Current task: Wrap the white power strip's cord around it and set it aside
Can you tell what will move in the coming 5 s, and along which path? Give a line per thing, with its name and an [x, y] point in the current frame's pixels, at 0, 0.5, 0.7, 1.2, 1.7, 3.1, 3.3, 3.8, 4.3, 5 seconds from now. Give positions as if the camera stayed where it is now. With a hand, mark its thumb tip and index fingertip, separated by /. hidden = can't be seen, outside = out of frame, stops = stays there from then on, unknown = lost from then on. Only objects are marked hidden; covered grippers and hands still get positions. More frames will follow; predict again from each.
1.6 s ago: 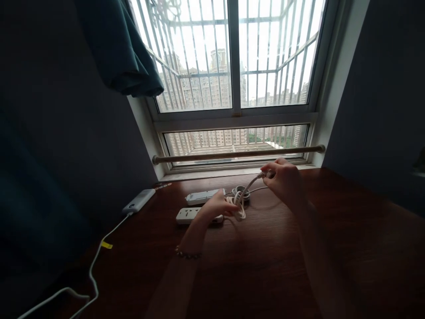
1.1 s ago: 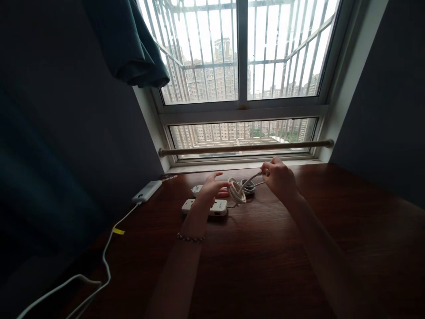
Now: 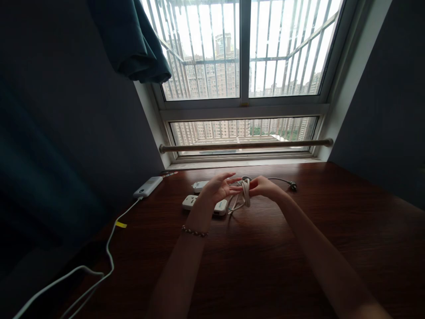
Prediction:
white power strip with white cord and plug: [205, 206] [204, 205] [204, 205] [203, 206] [205, 206] [198, 173] [204, 176] [189, 175] [212, 166] [235, 172]
left hand: [236, 174]/[238, 175] [242, 185]/[243, 179] [240, 182]/[238, 177] [241, 219]/[243, 210] [216, 216]/[222, 195] [186, 146]/[212, 153] [188, 144]/[219, 155] [180, 152]/[204, 152] [219, 171]/[211, 150] [231, 189]/[231, 166]
right hand: [245, 195]/[243, 193] [245, 199]/[241, 192] [247, 199]/[244, 193] [248, 196]/[245, 193] [249, 194]/[250, 192] [256, 194]/[256, 182] [249, 190]/[245, 175] [269, 158]/[267, 159] [281, 155]/[278, 154] [253, 192]/[248, 192]

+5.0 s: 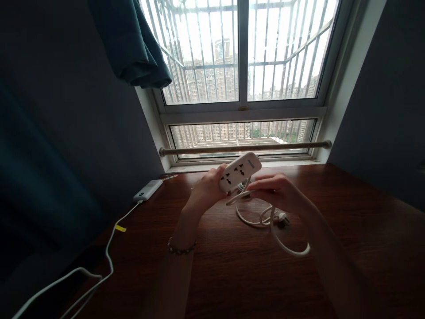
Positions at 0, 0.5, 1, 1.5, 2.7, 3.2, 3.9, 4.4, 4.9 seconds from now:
white power strip with white cord and plug: [234, 175] [245, 186] [243, 172] [231, 167] [251, 208] [255, 185] [224, 161] [234, 164] [224, 171]
left hand: [231, 192]/[230, 169] [222, 189]/[236, 175] [238, 193]/[234, 168] [230, 184]/[220, 168] [234, 216]/[246, 202] [242, 207]/[245, 179] [227, 175]/[217, 168] [237, 180]/[223, 163] [218, 181]/[220, 166]
right hand: [252, 195]/[246, 195] [277, 160]/[275, 160] unknown

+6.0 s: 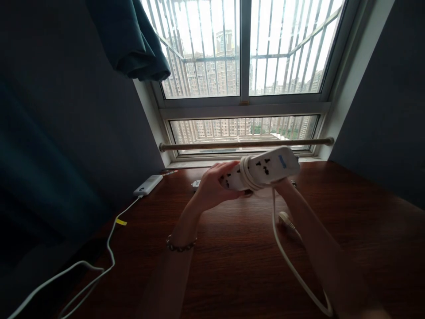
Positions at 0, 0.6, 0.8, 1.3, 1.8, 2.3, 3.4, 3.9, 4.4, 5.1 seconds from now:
white power strip with white cord and plug: [252, 173] [220, 158] [224, 166] [257, 200] [255, 171] [230, 154] [247, 202] [267, 221] [262, 168] [224, 163]
left hand: [244, 193]/[241, 163] [216, 173]/[212, 156] [218, 177]/[218, 161] [241, 200]/[254, 191] [243, 195]/[239, 164] [232, 171]/[214, 149] [234, 208]/[248, 191] [250, 228]/[266, 208] [249, 190]/[245, 161] [223, 165]/[228, 169]

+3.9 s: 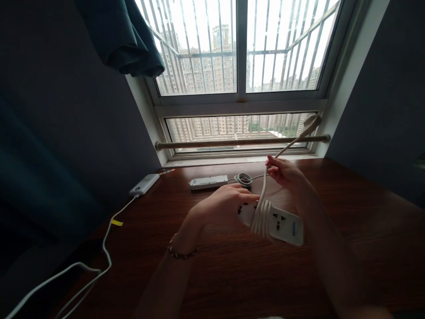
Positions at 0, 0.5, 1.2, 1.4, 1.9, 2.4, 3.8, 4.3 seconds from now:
white power strip with white cord and plug: [264, 219] [258, 165] [221, 161] [229, 160] [235, 165] [233, 161] [247, 156] [248, 157]
left hand: [247, 226]/[263, 206] [245, 188]/[242, 159] [220, 163]/[225, 167] [233, 168]/[225, 164] [239, 175]/[226, 166] [237, 175]/[221, 159] [237, 174]/[214, 149] [243, 175]/[226, 153]

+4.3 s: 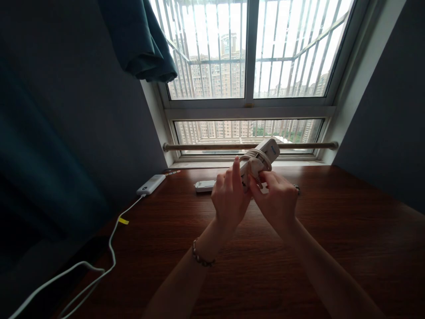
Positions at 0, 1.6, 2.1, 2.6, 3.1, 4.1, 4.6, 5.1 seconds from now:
white power strip with white cord and plug: [257, 162] [253, 170] [251, 172] [251, 179] [299, 207] [370, 205] [366, 204] [383, 204]
left hand: [250, 180]/[235, 158] [253, 191]/[236, 164] [249, 183]/[236, 172] [261, 195]/[244, 188] [310, 262]/[288, 218] [302, 266]/[315, 251] stops
right hand: [252, 177]/[257, 182] [244, 181]/[258, 159] [251, 176]/[270, 152] [260, 199]/[256, 200] [309, 224]/[307, 220] [388, 211]/[387, 211] [378, 211]/[378, 213] [393, 209]/[395, 213]

